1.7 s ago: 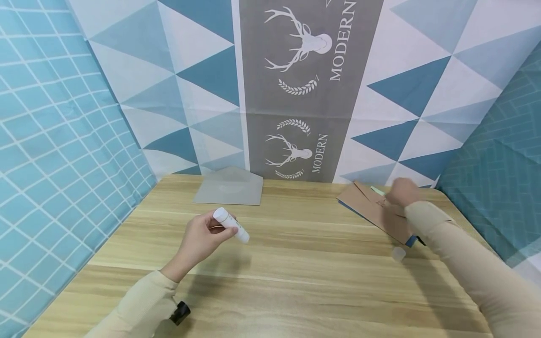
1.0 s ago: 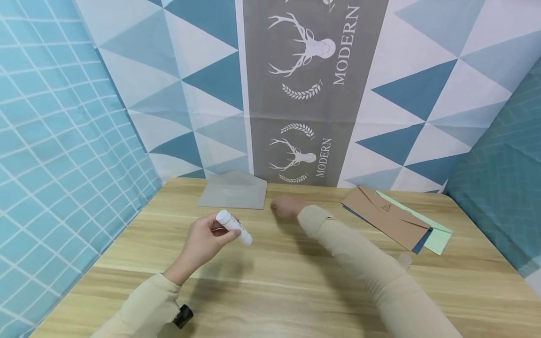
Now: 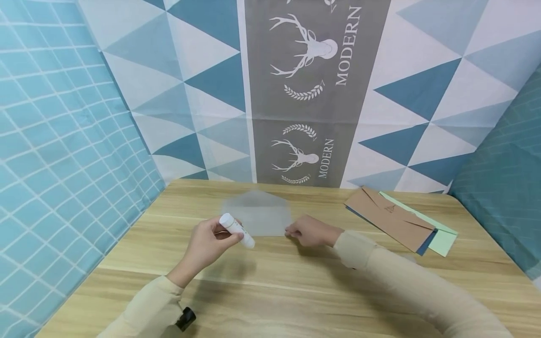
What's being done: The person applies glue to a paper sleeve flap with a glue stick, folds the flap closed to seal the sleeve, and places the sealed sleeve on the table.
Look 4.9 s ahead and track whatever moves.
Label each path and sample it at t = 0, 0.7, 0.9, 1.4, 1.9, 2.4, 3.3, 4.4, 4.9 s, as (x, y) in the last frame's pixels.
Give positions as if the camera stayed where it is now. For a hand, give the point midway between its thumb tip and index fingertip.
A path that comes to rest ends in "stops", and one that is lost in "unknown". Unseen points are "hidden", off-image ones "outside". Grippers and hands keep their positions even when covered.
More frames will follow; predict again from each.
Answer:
white glue stick: (238, 230) (240, 230) (238, 232) (238, 234) (242, 237) (270, 227) (314, 234) (324, 235) (321, 235)
gray paper envelope: (257, 215) (264, 220) (264, 225) (281, 239) (303, 253) (310, 253) stops
left hand: (235, 233) (238, 233) (236, 234) (238, 238) (240, 241) (267, 232) (314, 237) (324, 240) (320, 240)
right hand: (283, 236) (276, 228) (281, 234) (304, 250) (325, 268) (341, 235) (340, 239) stops

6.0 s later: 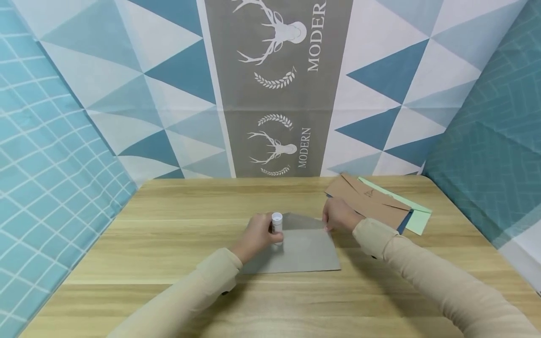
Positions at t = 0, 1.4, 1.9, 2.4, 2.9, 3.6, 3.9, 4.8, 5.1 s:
white glue stick: (277, 228) (286, 223) (310, 227) (309, 229) (303, 230) (281, 230) (278, 229) (306, 232) (303, 233)
left hand: (273, 235) (287, 226) (311, 233) (310, 236) (301, 235) (280, 234) (275, 233) (304, 237) (301, 238)

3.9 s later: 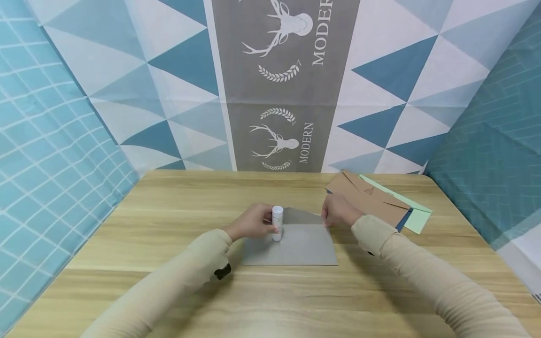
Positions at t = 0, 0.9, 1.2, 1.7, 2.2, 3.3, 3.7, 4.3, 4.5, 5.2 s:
white glue stick: (277, 223) (305, 228) (302, 228) (295, 225) (285, 225) (252, 205) (230, 207) (208, 213) (212, 215) (222, 219)
left hand: (275, 228) (303, 232) (301, 233) (294, 231) (283, 230) (252, 210) (231, 213) (209, 218) (212, 221) (224, 224)
right hand: (322, 225) (322, 224) (322, 225) (322, 225) (321, 225) (320, 224) (315, 222) (282, 216) (283, 232) (281, 244)

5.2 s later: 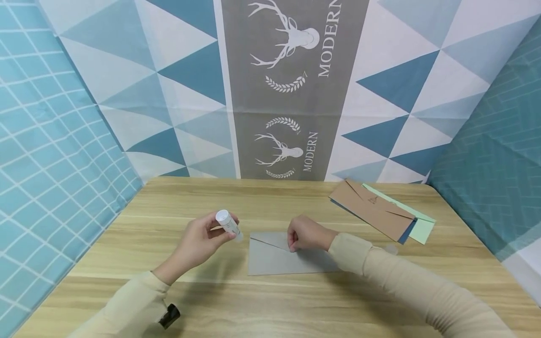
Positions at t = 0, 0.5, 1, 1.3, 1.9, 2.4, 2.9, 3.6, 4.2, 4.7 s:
right hand: (287, 252) (295, 252) (300, 249) (302, 248) (304, 244) (278, 254) (274, 252) (266, 249) (261, 246) (265, 248)

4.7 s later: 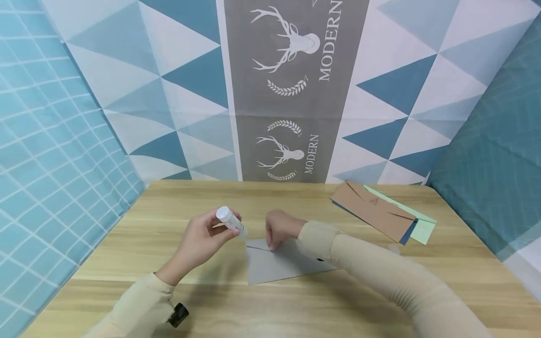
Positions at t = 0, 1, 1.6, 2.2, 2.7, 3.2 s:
white glue stick: (232, 223) (230, 223) (230, 223) (228, 223) (224, 214) (218, 206)
gray paper envelope: (290, 258) (291, 257) (290, 255) (290, 250) (291, 243) (297, 213)
left hand: (233, 226) (230, 228) (230, 228) (230, 228) (225, 217) (218, 210)
right hand: (268, 249) (323, 233) (323, 233) (317, 222) (322, 219) (337, 201)

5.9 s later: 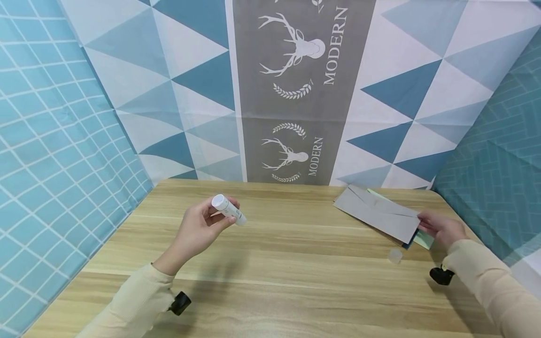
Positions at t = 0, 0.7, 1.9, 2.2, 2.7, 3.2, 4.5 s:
white glue stick: (229, 209) (239, 217) (267, 222) (268, 228) (272, 226) (282, 220) (275, 238)
left hand: (231, 214) (240, 218) (264, 222) (266, 225) (262, 219) (274, 216) (272, 241)

